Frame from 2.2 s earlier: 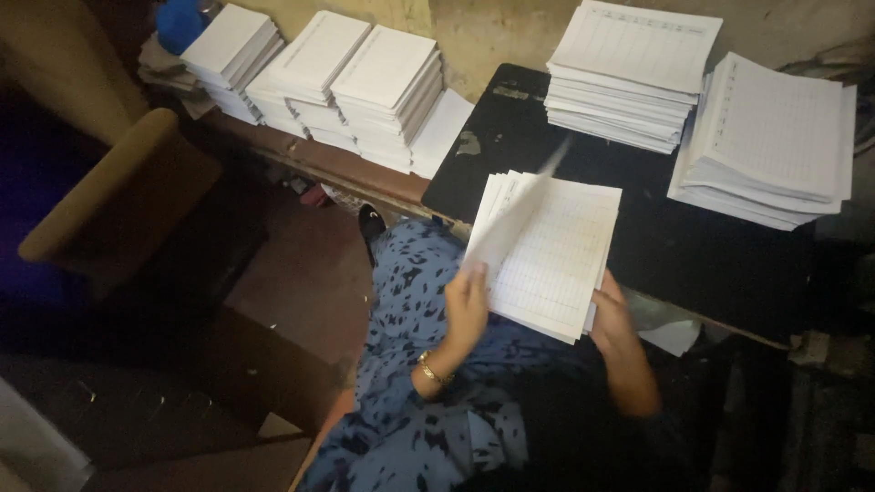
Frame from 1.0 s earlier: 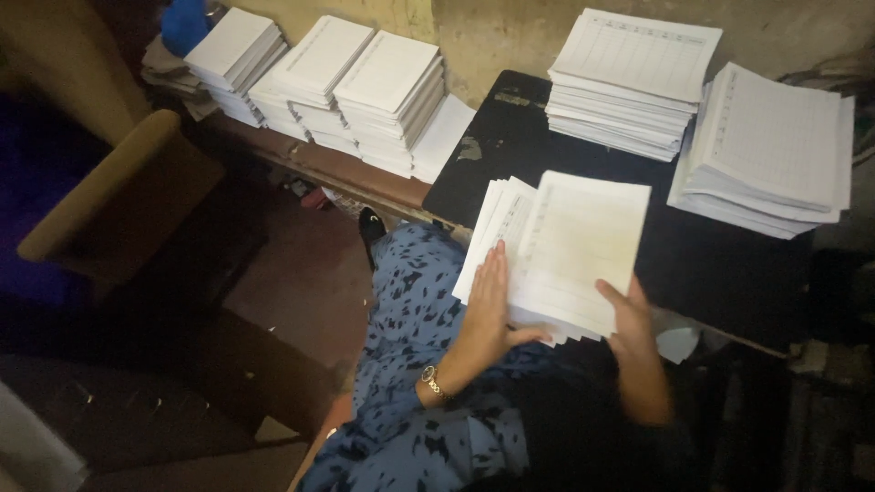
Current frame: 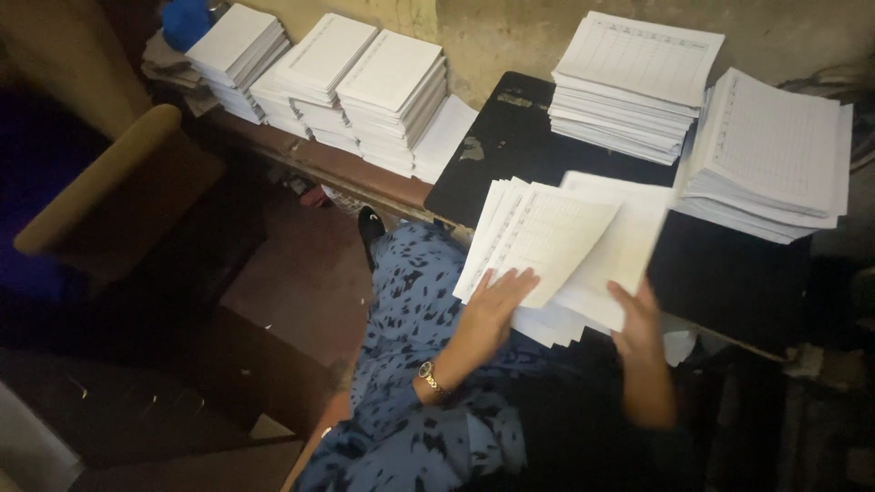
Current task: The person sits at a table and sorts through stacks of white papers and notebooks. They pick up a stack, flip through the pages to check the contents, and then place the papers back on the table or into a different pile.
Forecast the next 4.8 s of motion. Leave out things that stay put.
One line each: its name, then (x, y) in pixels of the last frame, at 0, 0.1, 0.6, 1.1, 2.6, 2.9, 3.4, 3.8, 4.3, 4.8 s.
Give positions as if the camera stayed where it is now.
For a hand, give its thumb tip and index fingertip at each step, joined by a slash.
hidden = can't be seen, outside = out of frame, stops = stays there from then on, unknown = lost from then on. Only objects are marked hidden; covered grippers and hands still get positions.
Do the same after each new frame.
bundle of white printed sheets: (561, 257) (574, 258) (578, 254) (544, 262) (546, 266) (543, 266) (545, 276) (539, 289) (608, 189) (607, 183)
left hand: (513, 302)/(536, 278) (510, 301)/(535, 282) (555, 338)/(523, 266) (536, 313)/(543, 310) (519, 313)/(515, 291) (482, 251)/(468, 243) (512, 285)/(492, 266) (512, 295)/(495, 272) (564, 206)/(527, 140) (577, 215)/(546, 144)
right hand: (611, 287)/(628, 263) (641, 286)/(661, 263) (627, 284)/(646, 259) (602, 273)/(580, 256) (603, 285)/(623, 265) (581, 291)/(603, 266) (608, 306)/(620, 317) (563, 308)/(575, 304) (629, 222)/(652, 205) (618, 216)/(643, 198)

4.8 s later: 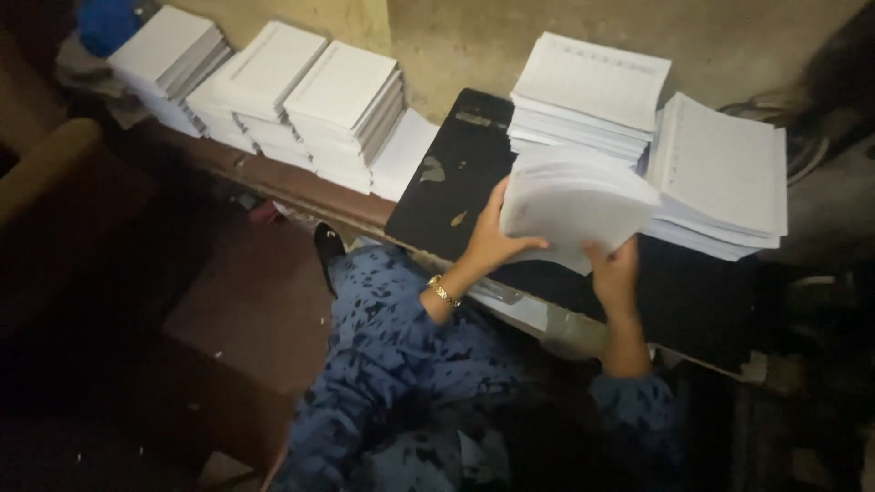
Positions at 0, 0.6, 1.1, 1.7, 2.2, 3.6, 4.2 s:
bundle of white printed sheets: (574, 209) (570, 209) (572, 214) (572, 205) (577, 206) (458, 287) (437, 356)
left hand: (547, 244)/(513, 170) (534, 240)/(504, 168) (530, 263)/(501, 172) (529, 258)/(505, 173) (525, 240)/(505, 170) (475, 269)/(484, 268) (445, 329)/(441, 336)
right hand: (584, 240)/(608, 221) (590, 246)/(620, 215) (592, 262)/(624, 235) (585, 268)/(629, 233) (589, 272)/(625, 238) (510, 319)/(510, 279) (478, 332)/(472, 335)

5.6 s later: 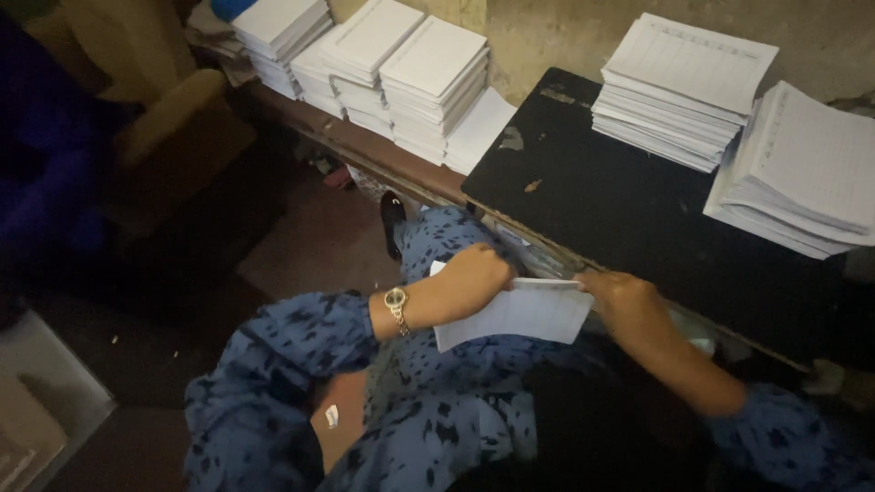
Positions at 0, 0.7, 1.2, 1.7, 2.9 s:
bundle of white printed sheets: (514, 307) (538, 308) (552, 317) (559, 315) (541, 322)
left hand: (510, 283)/(502, 284) (512, 277)/(503, 280) (514, 282)/(508, 281) (517, 282)/(510, 284) (484, 289)/(487, 291)
right hand: (583, 288)/(580, 283) (553, 282)/(554, 286) (536, 293)/(552, 296) (531, 289)/(531, 287) (601, 318)/(593, 313)

